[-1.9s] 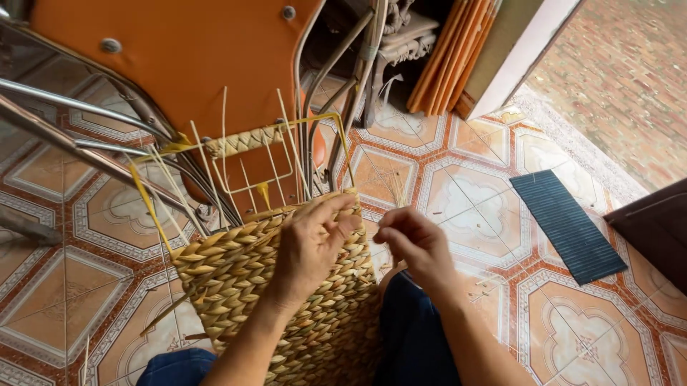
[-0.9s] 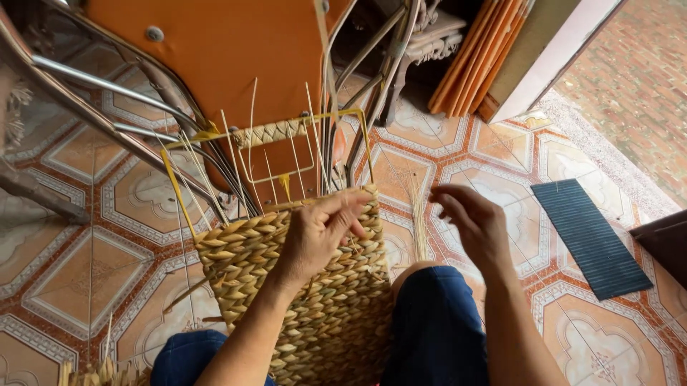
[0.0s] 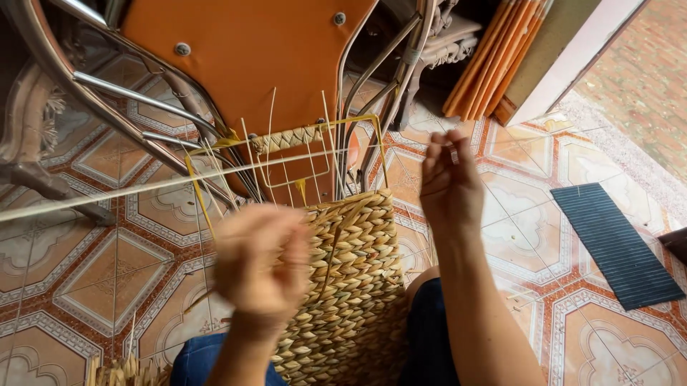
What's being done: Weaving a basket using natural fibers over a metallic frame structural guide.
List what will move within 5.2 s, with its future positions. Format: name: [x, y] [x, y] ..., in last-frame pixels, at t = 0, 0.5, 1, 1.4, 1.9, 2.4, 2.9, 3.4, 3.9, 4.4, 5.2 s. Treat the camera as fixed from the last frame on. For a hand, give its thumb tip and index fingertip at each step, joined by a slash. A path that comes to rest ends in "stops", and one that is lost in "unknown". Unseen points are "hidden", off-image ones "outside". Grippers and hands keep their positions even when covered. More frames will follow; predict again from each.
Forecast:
thin pale reed stick: [258, 165] [299, 191] [285, 177] [301, 169] [273, 171] [265, 186] [308, 207] [273, 207] [284, 185] [296, 179] [286, 182]
left hand: [305, 225]/[294, 221] [240, 188]/[263, 183] [305, 194]/[316, 186] [325, 199]/[333, 195] [310, 200]/[313, 190] [246, 187]/[261, 184] [321, 203]/[334, 198] [265, 197]/[283, 187] [289, 201]/[310, 191] [301, 198]/[319, 185] [289, 198]/[307, 183]
right hand: [469, 142]/[453, 138] [421, 159]/[407, 158] [349, 203]/[335, 209] [333, 221]/[331, 236] [404, 166]/[407, 141] [395, 193]/[390, 184] [372, 185]/[357, 182] [375, 188]/[362, 185] [330, 232]/[324, 221] [320, 250]/[316, 246] [316, 271]/[309, 242]

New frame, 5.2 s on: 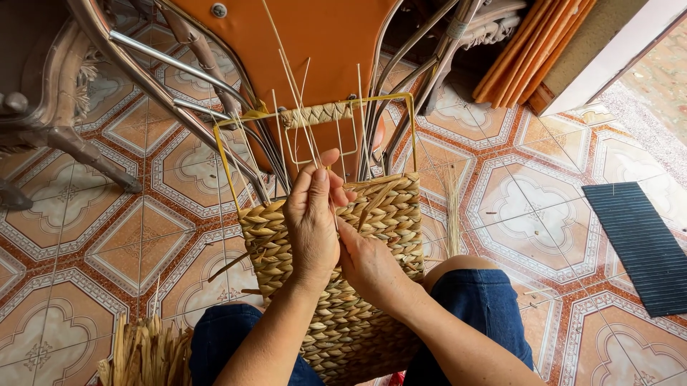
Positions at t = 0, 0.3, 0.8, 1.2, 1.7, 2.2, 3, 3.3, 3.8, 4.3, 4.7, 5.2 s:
black-handled scissors: hidden hidden hidden hidden hidden hidden [443, 254] [528, 233] [511, 229] [513, 249] [545, 261] [417, 269]
thin pale reed stick: [316, 155] [307, 154] [307, 155] [319, 154] [332, 148] [337, 151] [394, 162] [404, 160] [445, 195] [426, 232] [371, 208] [273, 166]
left hand: [320, 171]/[339, 157] [313, 169]/[334, 159] [310, 168]/[331, 163] [324, 174]/[345, 170] [334, 170]/[355, 167] [336, 176]/[356, 174] [360, 198]/[377, 205] [360, 199]/[377, 206] [392, 227]/[404, 240] [400, 234]/[411, 246] [377, 191]/[391, 194] [255, 159]/[262, 141]
right hand: [339, 249]/[333, 218] [333, 247]/[325, 224] [337, 245]/[329, 256] [486, 147]/[476, 138] [400, 228]/[392, 218] [415, 266]/[409, 256] [441, 263]/[439, 254] [505, 260]/[516, 223] [511, 256]/[489, 223] [502, 269]/[496, 245] [545, 284]/[522, 250] [405, 321]/[423, 260]

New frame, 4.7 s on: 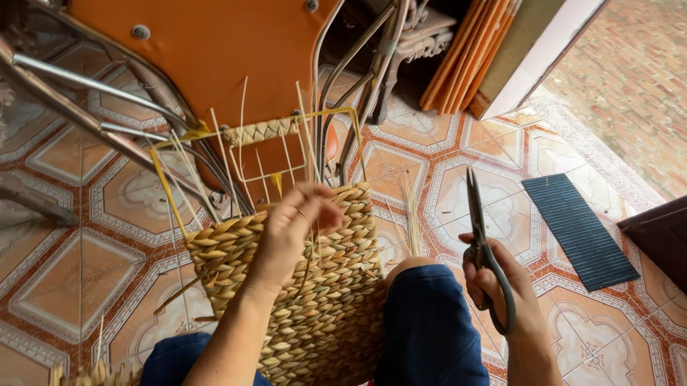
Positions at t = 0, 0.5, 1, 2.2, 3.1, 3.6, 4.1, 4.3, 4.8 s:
black-handled scissors: [481, 247] [369, 269] [364, 265] hidden hidden hidden hidden hidden hidden
thin pale reed stick: [313, 216] [200, 189] [205, 188] [247, 183] [281, 178] [371, 169] [359, 154] [361, 151] [343, 127]
thin pale reed stick: hidden hidden hidden [257, 185] [258, 184] [324, 186] [379, 188] [368, 175] [355, 169]
tan dried fiber strand: [313, 241] [313, 241] [313, 241] [313, 241] [313, 241] [313, 241] [313, 241] [340, 263] [302, 278]
left hand: [320, 200]/[335, 201] [189, 181]/[194, 163] [207, 183]/[214, 167] [270, 194]/[283, 184] [304, 197]/[305, 192] [329, 207]/[316, 190] [366, 225]/[360, 221] [354, 218]/[350, 212] [345, 204]/[345, 200]
right hand: [481, 269]/[463, 239] [360, 321]/[374, 261] [352, 301]/[359, 255] [373, 259]/[370, 253] [427, 177]/[420, 172] [385, 132]/[381, 137] [368, 141]/[366, 142] [359, 148]/[359, 150] [355, 161]/[350, 167]

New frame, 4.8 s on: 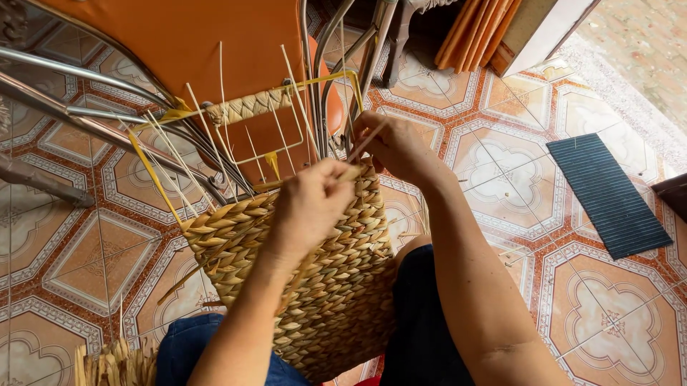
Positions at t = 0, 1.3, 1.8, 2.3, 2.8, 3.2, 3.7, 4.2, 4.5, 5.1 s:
thin pale reed stick: [348, 96] [347, 83] stops
thin pale reed stick: [363, 145] [349, 165] [333, 146] [307, 117] [289, 138] [282, 118] [397, 85] [367, 96] [341, 122] [338, 142]
tan dried fiber strand: [306, 263] [301, 143] [264, 138] [267, 181] [309, 198] [284, 206] [248, 218] [251, 217] [257, 213] hidden
left hand: [352, 182]/[353, 179] [327, 168]/[323, 169] [334, 156]/[338, 153] [325, 169]/[317, 155] [296, 180]/[280, 173] [299, 156]/[333, 141] [334, 192]/[321, 186] [347, 193]/[334, 187] [362, 188]/[346, 185] [332, 180]/[328, 167]
right hand: [363, 135]/[358, 142] [345, 150]/[347, 149] [349, 147]/[352, 150] [341, 163]/[342, 166] [341, 155]/[343, 151] [336, 174]/[326, 169] [382, 105]/[372, 105] [368, 100]/[361, 101] [340, 128]/[334, 129] [336, 143]/[332, 146]

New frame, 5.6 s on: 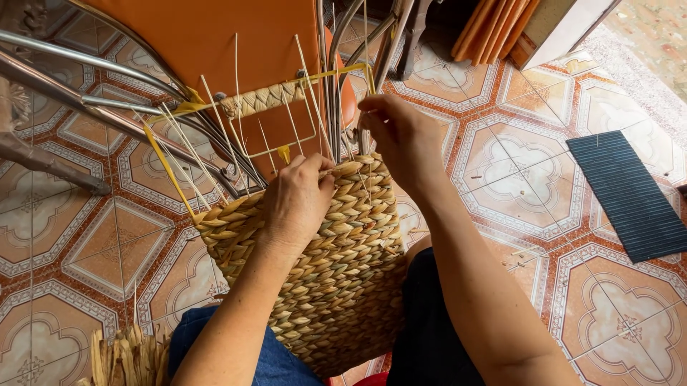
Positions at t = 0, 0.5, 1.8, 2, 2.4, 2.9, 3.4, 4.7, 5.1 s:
tan dried fiber strand: hidden [183, 232] [174, 253] [217, 275] [196, 255] [192, 254] [197, 260] [232, 189] [214, 117]
short tan dried fiber strand: hidden hidden [314, 259] [323, 236] [320, 237] [309, 187] [298, 136] hidden hidden
left hand: [331, 179]/[327, 171] [326, 158]/[311, 155] [344, 200]/[301, 136] [321, 173]/[316, 165] [312, 189]/[305, 178] [311, 186]/[309, 184] [312, 170]/[313, 184] [306, 186]/[299, 181] [305, 173]/[295, 178]
right hand: [363, 126]/[355, 109] [335, 159]/[337, 156] [341, 159]/[343, 163] [337, 158]/[340, 163] [340, 155]/[343, 152] [326, 182]/[318, 161] [332, 159]/[331, 153] [316, 178]/[311, 165] [316, 164]/[318, 158]

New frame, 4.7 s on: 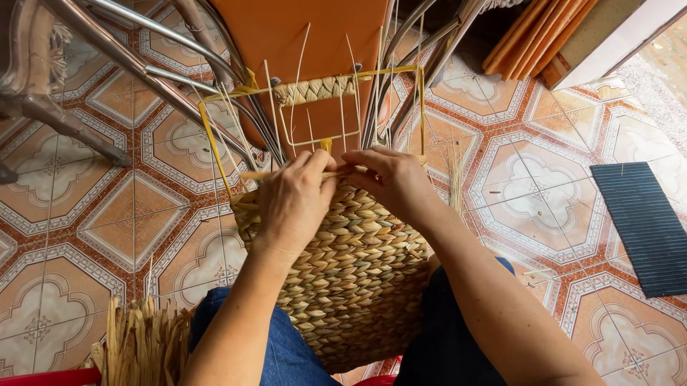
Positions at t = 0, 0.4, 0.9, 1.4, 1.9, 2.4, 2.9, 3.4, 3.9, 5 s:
tan dried fiber strand: [263, 175] [255, 102] [249, 124] [210, 228] [213, 227] [208, 241] [267, 252] [315, 262] [307, 251] [307, 251]
short tan dried fiber strand: hidden hidden hidden hidden hidden [308, 156] [320, 136] [340, 140] [291, 178] hidden
left hand: [334, 180]/[328, 175] [338, 167]/[327, 171] [346, 180]/[343, 162] [340, 212]/[321, 179] [321, 191]/[314, 179] [337, 204]/[317, 205] [318, 172]/[314, 163] [322, 158]/[324, 168] [298, 192]/[309, 195] [132, 356]/[123, 356]
right hand: [348, 173]/[345, 159] [348, 159]/[350, 154] [348, 162]/[346, 158] [343, 166]/[344, 163] [353, 157]/[348, 144] [326, 171]/[327, 162] [337, 173]/[336, 162] [348, 181]/[336, 166] [351, 167]/[340, 159] [346, 165]/[339, 162]

